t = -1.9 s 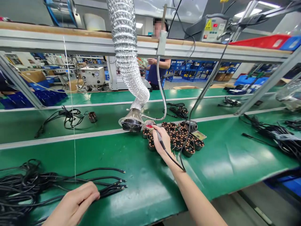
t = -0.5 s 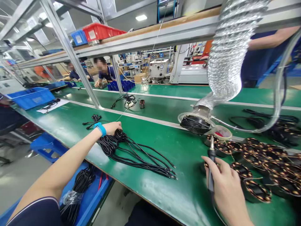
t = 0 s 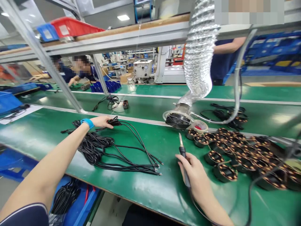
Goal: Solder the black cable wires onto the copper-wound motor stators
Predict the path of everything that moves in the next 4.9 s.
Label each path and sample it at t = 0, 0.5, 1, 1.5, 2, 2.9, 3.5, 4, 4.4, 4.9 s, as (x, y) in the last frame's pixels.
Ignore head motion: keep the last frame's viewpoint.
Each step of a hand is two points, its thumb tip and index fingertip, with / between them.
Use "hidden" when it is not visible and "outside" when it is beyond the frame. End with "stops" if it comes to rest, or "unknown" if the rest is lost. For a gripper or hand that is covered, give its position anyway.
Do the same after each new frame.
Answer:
soldering iron: (184, 160) (190, 171) (191, 160) (186, 155) (184, 155) (186, 154) (186, 155) (187, 155) (188, 155) (241, 168)
bundled black power cable: (107, 122) (117, 130) stops
copper-wound motor stator: (186, 161) (181, 163) (182, 156) (178, 155) stops
thin silver solder wire: (148, 93) (148, 93) (163, 91) (181, 87) (183, 100) (180, 91) (177, 93) (179, 93) (176, 95) (178, 115)
left hand: (114, 129)/(116, 125) (151, 157)/(153, 156) (168, 144)/(168, 147) (181, 151)/(174, 154) (181, 144)/(170, 149) (177, 149)/(170, 154) (178, 150)/(171, 154) (178, 149)/(176, 154) (176, 145)/(173, 153) (177, 134)/(176, 137)
right hand: (183, 165)/(177, 155) (188, 172)/(179, 163) (187, 164)/(181, 154) (180, 163)/(178, 150) (176, 161)/(176, 149) (177, 157)/(178, 147) (178, 157)/(178, 148) (178, 157)/(179, 147) (179, 158)/(180, 147) (228, 156)/(234, 153)

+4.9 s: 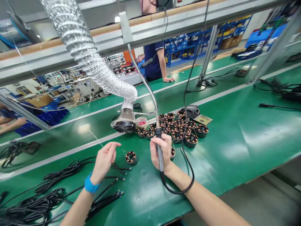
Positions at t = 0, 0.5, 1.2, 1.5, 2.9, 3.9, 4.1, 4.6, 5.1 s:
soldering iron: (159, 148) (167, 146) (147, 154) (137, 157) (127, 158) (144, 158) (143, 158) (144, 156) (145, 155)
thin silver solder wire: (92, 133) (93, 106) (71, 112) (72, 109) (71, 111) (75, 111) stops
left hand: (117, 143)/(121, 144) (137, 126)/(138, 131) (122, 168)/(124, 169) (119, 162)/(120, 164) (120, 159)/(122, 162) (121, 152)/(122, 155) stops
right hand: (153, 142)/(151, 139) (161, 139)/(159, 136) (142, 151)/(137, 148) (133, 157)/(127, 152) (121, 156)/(117, 152) (134, 151)/(129, 158) (133, 152)/(128, 158) (134, 150)/(130, 156) (136, 148)/(131, 155)

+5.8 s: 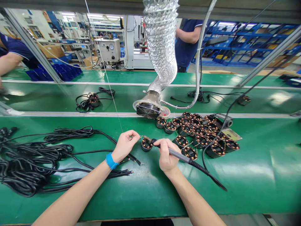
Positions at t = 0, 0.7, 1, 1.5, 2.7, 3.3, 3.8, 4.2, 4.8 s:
soldering iron: (174, 153) (172, 153) (170, 153) (174, 152) (159, 145) (148, 143) (152, 143) (176, 151) (174, 148)
copper-wound motor stator: (146, 145) (146, 145) (146, 145) (146, 145) (146, 144) (138, 140) (145, 145) stops
right hand: (162, 141)/(154, 145) (161, 142)/(153, 146) (160, 142)/(152, 146) (164, 141)/(155, 144) (152, 138)/(148, 133) (144, 142)/(139, 133) (148, 140)/(144, 132) (166, 140)/(157, 145) (165, 137)/(155, 143)

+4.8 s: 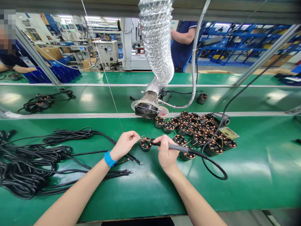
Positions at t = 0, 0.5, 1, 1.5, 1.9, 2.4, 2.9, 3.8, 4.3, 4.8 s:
soldering iron: (173, 146) (175, 146) (163, 147) (148, 143) (147, 144) (154, 144) (172, 154) (174, 150) stops
right hand: (163, 136)/(154, 143) (168, 135)/(157, 142) (154, 138)/(149, 135) (144, 142)/(138, 133) (144, 143)/(138, 135) (148, 141)/(144, 133) (161, 145)/(152, 149) (163, 141)/(154, 145) (164, 142)/(154, 144) (164, 142)/(155, 142)

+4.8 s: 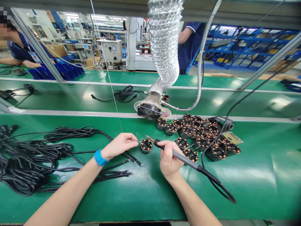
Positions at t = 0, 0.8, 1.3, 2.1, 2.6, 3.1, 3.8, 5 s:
soldering iron: (176, 154) (175, 155) (148, 147) (191, 164) (190, 169) (153, 149) stops
copper-wound motor stator: (146, 146) (146, 146) (142, 145) (131, 119) stops
copper-wound motor stator: (190, 156) (190, 156) (190, 156) (186, 159) (183, 161) (145, 147) stops
thin silver solder wire: (109, 77) (109, 72) (107, 63) (90, 58) (90, 58) (107, 69) (107, 74) (110, 78)
left hand: (141, 143)/(138, 145) (143, 139)/(138, 145) (143, 140)/(141, 146) (127, 114)/(127, 118) (143, 158)/(142, 158) (139, 139)/(139, 139) (144, 145)/(142, 149) (138, 140)/(137, 144)
right hand: (166, 144)/(158, 144) (165, 145)/(156, 144) (144, 144)/(139, 135) (183, 159)/(185, 148) (183, 164)/(183, 154) (146, 153)/(145, 142) stops

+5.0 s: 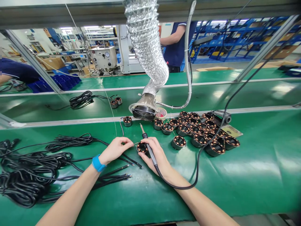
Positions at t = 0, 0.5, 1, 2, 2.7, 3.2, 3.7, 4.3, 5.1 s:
thin silver solder wire: (103, 85) (104, 84) (99, 84) (110, 86) (102, 87) (108, 82) (104, 83) (104, 85) (102, 88)
left hand: (134, 142)/(134, 146) (139, 140)/(138, 145) (141, 146)/(137, 153) (136, 154)/(135, 165) (135, 150)/(135, 151) (137, 155)/(134, 157) (137, 153)/(137, 155) (136, 155)/(135, 156) (139, 151)/(136, 155)

